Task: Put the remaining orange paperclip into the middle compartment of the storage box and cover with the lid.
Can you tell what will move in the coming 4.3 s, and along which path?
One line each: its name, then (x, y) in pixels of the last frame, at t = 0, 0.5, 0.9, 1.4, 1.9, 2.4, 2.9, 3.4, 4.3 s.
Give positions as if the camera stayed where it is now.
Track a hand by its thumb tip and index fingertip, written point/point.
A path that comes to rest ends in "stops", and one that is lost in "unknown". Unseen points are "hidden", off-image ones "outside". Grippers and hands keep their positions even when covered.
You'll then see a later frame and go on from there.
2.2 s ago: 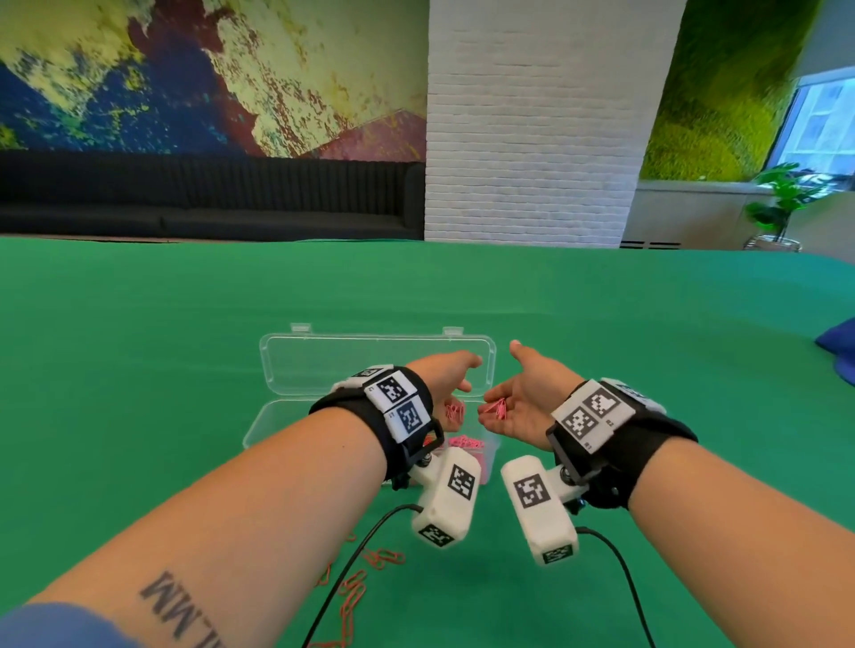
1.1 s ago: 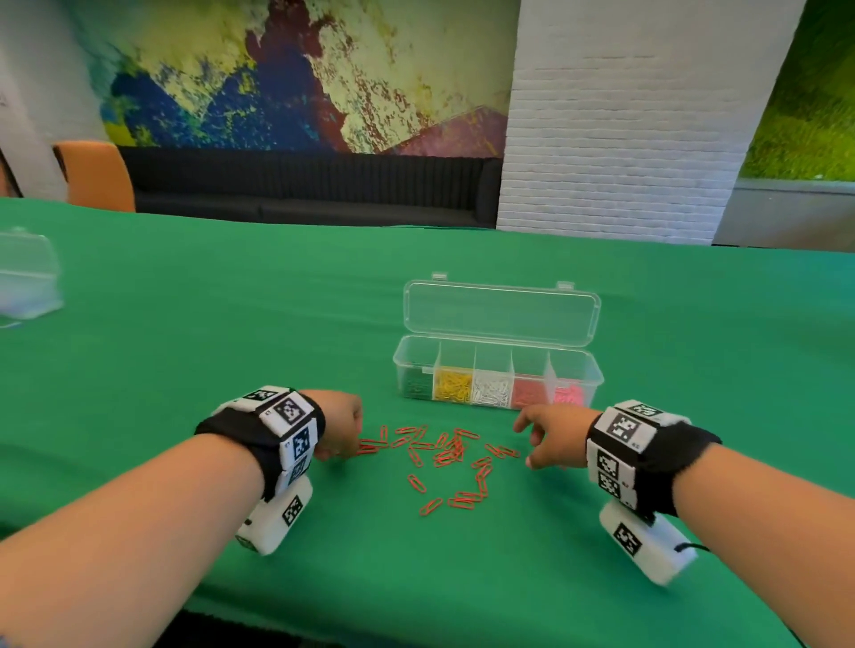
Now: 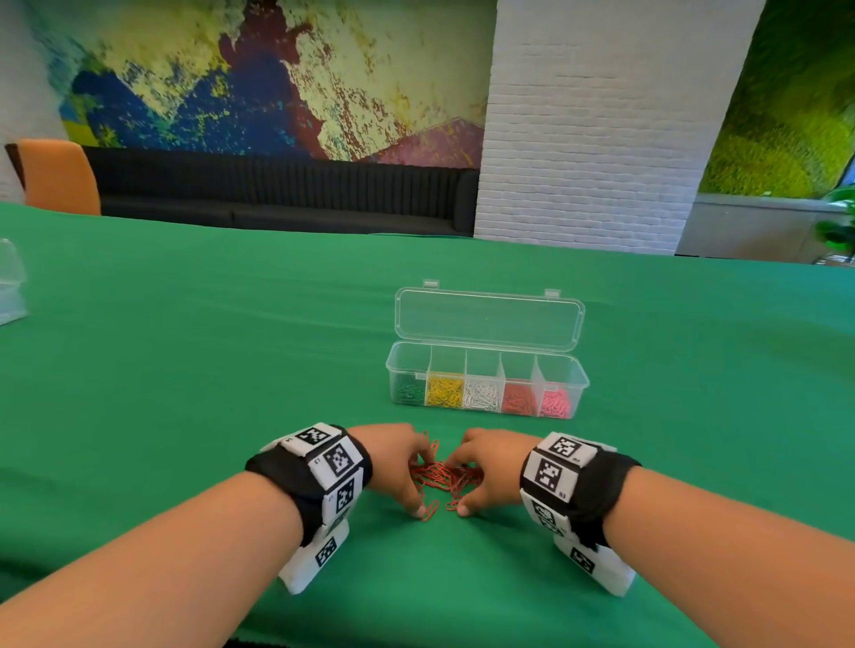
large bunch of orange paperclips: (441, 477) (445, 490) (454, 480) (460, 485) (478, 410) (521, 377) (518, 397) stops
left hand: (427, 510)/(434, 458) (438, 499)/(428, 478) (427, 468)/(425, 466) (438, 485)/(447, 475) (472, 396)/(478, 394) (517, 346)/(521, 350) (498, 365)/(495, 365) (411, 463)/(431, 443) (386, 471)/(409, 453)
right hand: (453, 511)/(443, 465) (465, 485)/(456, 479) (484, 481)/(485, 478) (492, 471)/(493, 469) (516, 406)/(520, 400) (527, 359)/(530, 365) (532, 354)/(529, 358) (500, 492)/(468, 450) (512, 498)/(487, 470)

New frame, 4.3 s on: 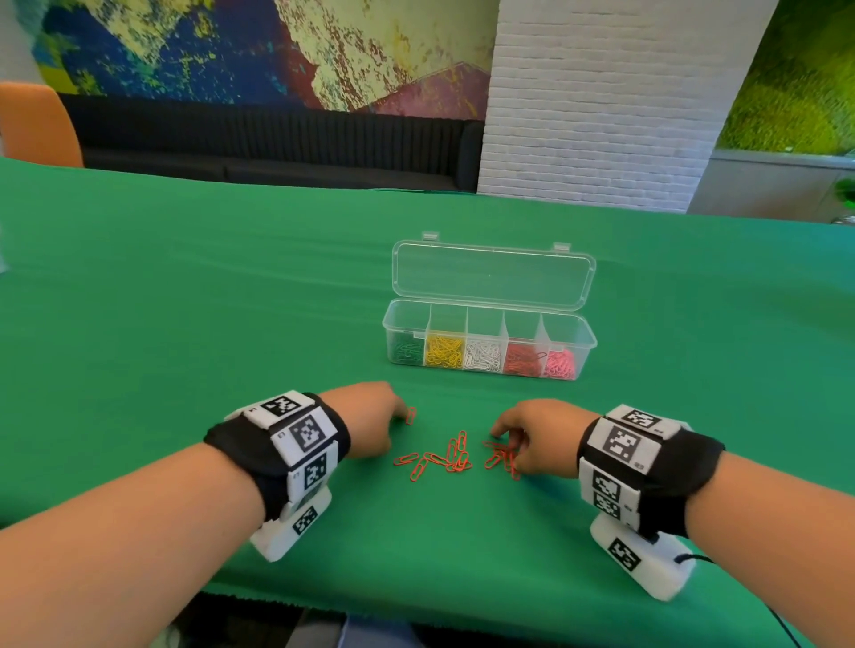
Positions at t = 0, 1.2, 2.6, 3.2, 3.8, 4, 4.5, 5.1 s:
small bunch of orange paperclips: (457, 460) (455, 463) (478, 342) (522, 331) hidden hidden hidden hidden
orange paperclip: hidden hidden (515, 464) (515, 464) (515, 464) (512, 462) (506, 470) (503, 476)
left hand: (383, 432)/(407, 414) (420, 483)/(424, 436) (479, 344)/(477, 341) (532, 307)/(526, 310) (362, 368)/(377, 369) (351, 395)/(358, 384) (377, 395)/(366, 396) (455, 452)/(473, 438)
right hand: (513, 461)/(488, 432) (480, 482)/(456, 435) (523, 395)/(522, 398) (530, 310)/(528, 321) (519, 395)/(513, 386) (515, 462)/(516, 442) (501, 489)/(502, 463) (503, 475)/(502, 469)

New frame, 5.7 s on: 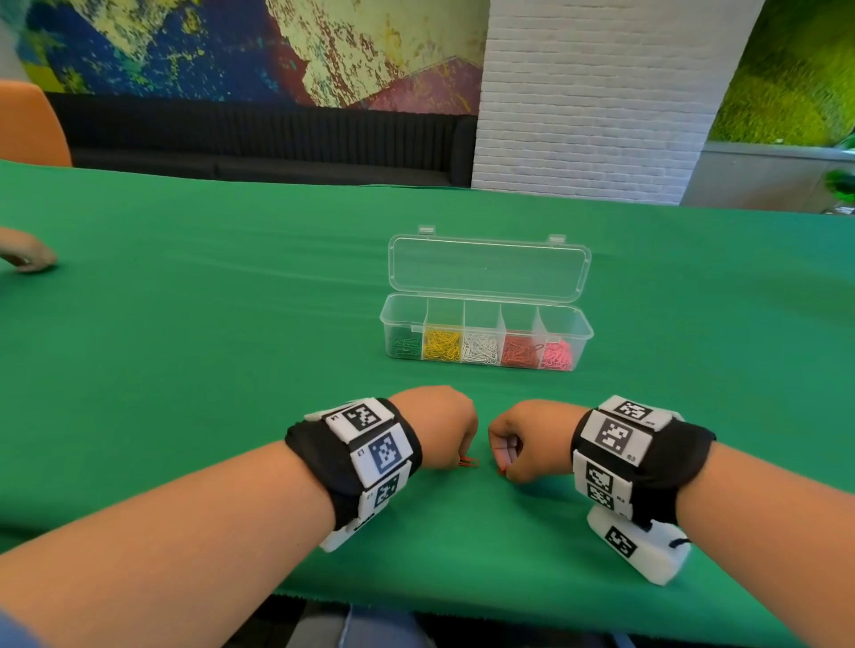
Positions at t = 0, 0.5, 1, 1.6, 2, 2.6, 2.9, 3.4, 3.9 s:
clear hinged storage box lid: (489, 269) (489, 269) (489, 269) (490, 268) (487, 302) (484, 309) (481, 313) (482, 322) (485, 320)
orange paperclip: (466, 462) (455, 382) (516, 325) hidden hidden hidden hidden hidden hidden
left hand: (459, 444)/(463, 446) (452, 379)/(449, 383) (516, 309)/(508, 314) (453, 244)/(432, 222) (434, 294)/(434, 276) (405, 317)/(414, 323) (414, 321)/(415, 326) (418, 322)/(418, 326) (408, 310)/(421, 322)
right hand: (502, 464)/(505, 464) (521, 438)/(516, 430) (536, 320)/(536, 313) (544, 270)/(556, 219) (564, 319)/(546, 286) (556, 340)/(551, 331) (541, 338)/(539, 319) (553, 335)/(545, 327) (568, 318)/(549, 324)

